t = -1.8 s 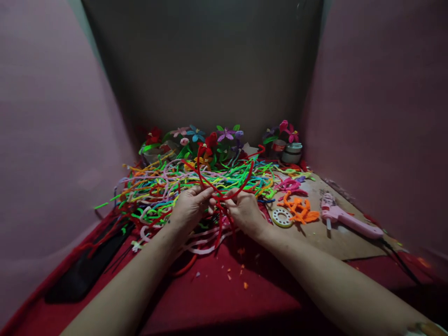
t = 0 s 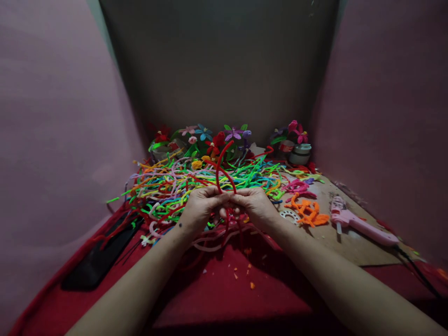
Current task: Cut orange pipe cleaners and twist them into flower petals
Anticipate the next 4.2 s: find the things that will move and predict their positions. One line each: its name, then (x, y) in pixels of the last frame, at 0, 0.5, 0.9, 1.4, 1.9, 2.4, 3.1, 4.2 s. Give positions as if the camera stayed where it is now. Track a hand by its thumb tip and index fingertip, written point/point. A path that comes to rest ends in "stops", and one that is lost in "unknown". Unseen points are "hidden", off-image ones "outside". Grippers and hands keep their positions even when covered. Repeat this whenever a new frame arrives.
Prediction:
red pipe cleaners: (228, 196) (228, 194) (225, 195) (224, 188) (225, 190) (224, 189) (218, 190) (220, 197)
left hand: (231, 195)/(230, 198) (229, 192)/(231, 193) (224, 187)/(226, 187) (224, 186)/(222, 187) (225, 191)/(227, 190) (226, 189)/(228, 188) (220, 183)/(223, 186) (230, 194)/(225, 203)
right hand: (228, 196)/(225, 200) (224, 205)/(230, 216) (231, 195)/(225, 196) (231, 197)/(228, 196) (229, 198)/(226, 196) (229, 195)/(227, 196) (225, 202)/(225, 200) (221, 204)/(225, 212)

